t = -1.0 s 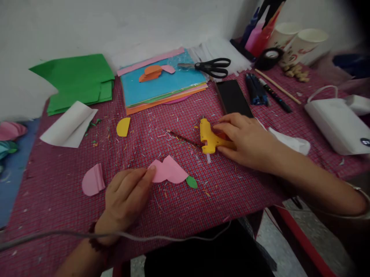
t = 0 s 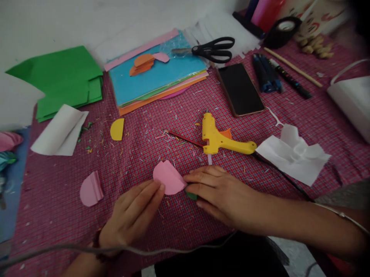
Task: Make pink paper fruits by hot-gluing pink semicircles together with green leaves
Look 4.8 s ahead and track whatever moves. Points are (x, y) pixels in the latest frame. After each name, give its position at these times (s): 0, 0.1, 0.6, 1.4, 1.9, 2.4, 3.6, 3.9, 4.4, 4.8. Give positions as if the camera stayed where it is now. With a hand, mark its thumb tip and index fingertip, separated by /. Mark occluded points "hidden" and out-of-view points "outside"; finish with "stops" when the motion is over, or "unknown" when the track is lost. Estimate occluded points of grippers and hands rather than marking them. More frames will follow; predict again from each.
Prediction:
left hand: (150, 203)/(165, 192) (151, 204)/(166, 194) (161, 198)/(168, 191) (162, 196)/(169, 190) (161, 194)/(169, 189) (161, 193)/(168, 188) (171, 196)/(168, 183) (174, 192)/(161, 160) (174, 190)/(166, 161) (174, 189)/(165, 162)
right hand: (197, 201)/(185, 194) (199, 198)/(188, 195) (204, 196)/(192, 195) (203, 195)/(190, 194) (202, 193)/(191, 194) (196, 186)/(184, 185) (188, 183)/(182, 182) (187, 184)/(186, 184) (187, 183)/(181, 183) (186, 189)/(170, 167)

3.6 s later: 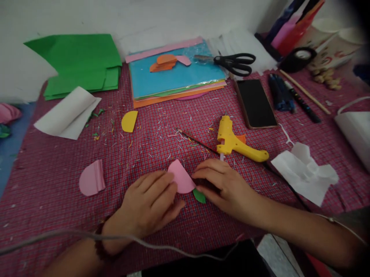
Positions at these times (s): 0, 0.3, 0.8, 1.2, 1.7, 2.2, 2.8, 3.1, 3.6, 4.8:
yellow hot glue gun: (232, 141) (232, 141) (232, 141) (232, 141) (232, 141) (232, 141) (232, 141) (232, 141) (229, 138) (224, 167)
pink paper semicircle: hidden hidden hidden hidden hidden hidden (90, 180) (90, 181) (76, 154) (143, 171)
left hand: (178, 197)/(177, 183) (180, 193)/(174, 158) (180, 190)/(178, 160) (181, 190)/(178, 160) (180, 189)/(178, 160) (150, 186)/(151, 165) (96, 193)/(98, 180) (88, 191)/(91, 185) (61, 166)/(50, 153) (144, 177)/(145, 180)
right hand: (197, 186)/(192, 184) (196, 187)/(196, 186) (197, 185)/(191, 184) (195, 191)/(182, 166) (195, 192)/(184, 163) (199, 188)/(188, 180) (214, 190)/(200, 192) (252, 172)/(237, 169) (234, 153)/(230, 135) (222, 181)/(212, 177)

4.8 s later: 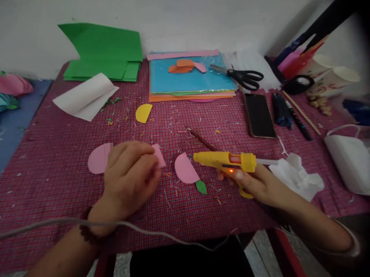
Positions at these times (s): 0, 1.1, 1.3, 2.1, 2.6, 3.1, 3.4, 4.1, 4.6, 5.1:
yellow hot glue gun: (230, 163) (228, 168) (227, 170) (225, 163) (225, 164) (231, 174) (237, 182) (216, 161) (213, 168) (224, 180)
left hand: (156, 162)/(159, 164) (155, 153)/(163, 147) (158, 156)/(164, 149) (183, 199)/(188, 187) (185, 198)/(189, 187) (185, 198)/(190, 188) (185, 197)/(188, 189) (178, 199)/(187, 186) stops
right hand: (228, 173)/(216, 172) (229, 183)/(212, 178) (226, 182)/(209, 175) (224, 176)/(215, 173) (224, 178)/(216, 176) (232, 189)/(229, 189) (239, 199)/(238, 200) (213, 175)/(198, 163) (211, 183)/(199, 176) (226, 198)/(226, 196)

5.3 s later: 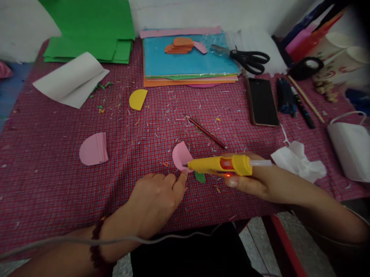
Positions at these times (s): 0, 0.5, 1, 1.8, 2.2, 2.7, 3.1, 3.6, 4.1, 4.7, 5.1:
yellow hot glue gun: (224, 165) (217, 148) (224, 152) (242, 147) (238, 136) stops
pink paper semicircle: hidden hidden hidden hidden (154, 155) (175, 151) (185, 154) (166, 147) (179, 159) (178, 155) (176, 153)
left hand: (175, 189)/(185, 175) (177, 189)/(185, 176) (177, 189)/(185, 176) (185, 189)/(189, 175) (147, 161)/(158, 138) (175, 161)/(167, 155) (172, 174)/(186, 175) (163, 162)/(168, 162) (169, 180)/(179, 175) (168, 171)/(175, 169) (166, 157)/(165, 161)
right hand: (224, 184)/(216, 180) (213, 160)/(199, 156) (220, 169)/(204, 156) (233, 160)/(227, 155) (238, 146)/(239, 132) (188, 161)/(185, 160) (185, 152)/(193, 159) (218, 181)/(206, 186) (211, 176)/(198, 177) (208, 177)/(192, 173) (203, 177)/(187, 172)

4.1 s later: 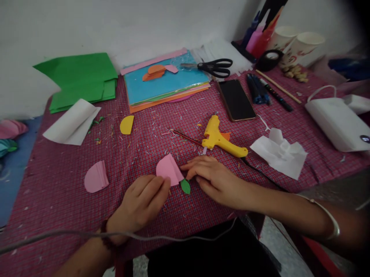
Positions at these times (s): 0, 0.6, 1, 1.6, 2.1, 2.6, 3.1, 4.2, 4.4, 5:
left hand: (161, 192)/(170, 185) (162, 183)/(168, 180) (157, 170)/(158, 174) (156, 189)/(166, 185) (160, 188)/(169, 183) (161, 186)/(170, 183) (161, 186)/(171, 183) (166, 185)/(174, 182) (164, 185)/(173, 182) (93, 160)/(95, 148)
right hand: (201, 179)/(188, 183) (198, 181)/(183, 180) (194, 182)/(179, 180) (193, 183)/(178, 179) (196, 179)/(180, 170) (195, 180)/(179, 172) (195, 181)/(179, 172) (196, 181)/(180, 174) (196, 181)/(180, 174) (194, 182)/(177, 176)

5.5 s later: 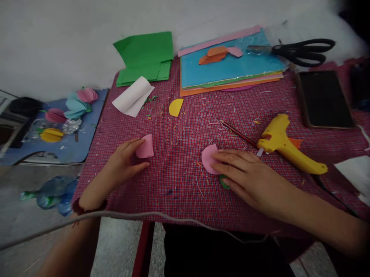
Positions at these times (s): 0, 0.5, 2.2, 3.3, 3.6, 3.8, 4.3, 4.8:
yellow hot glue gun: (282, 142) (282, 142) (283, 164) (259, 155) (264, 160) (268, 169) (271, 169) (256, 172)
pink paper semicircle: (145, 146) (146, 147) (163, 127) (189, 156) (192, 157) hidden hidden hidden
left hand: (148, 160)/(147, 140) (142, 154)/(143, 146) (161, 139)/(167, 130) (189, 163)/(200, 153) (191, 163)/(203, 155) (191, 164)/(202, 156) (190, 164)/(203, 152) (190, 164)/(201, 159)
right hand: (224, 177)/(208, 166) (227, 177)/(211, 167) (279, 180)/(262, 181) (257, 168)/(239, 158) (261, 174)/(243, 166) (266, 185)/(251, 179) (265, 185)/(246, 175) (253, 187)/(249, 186)

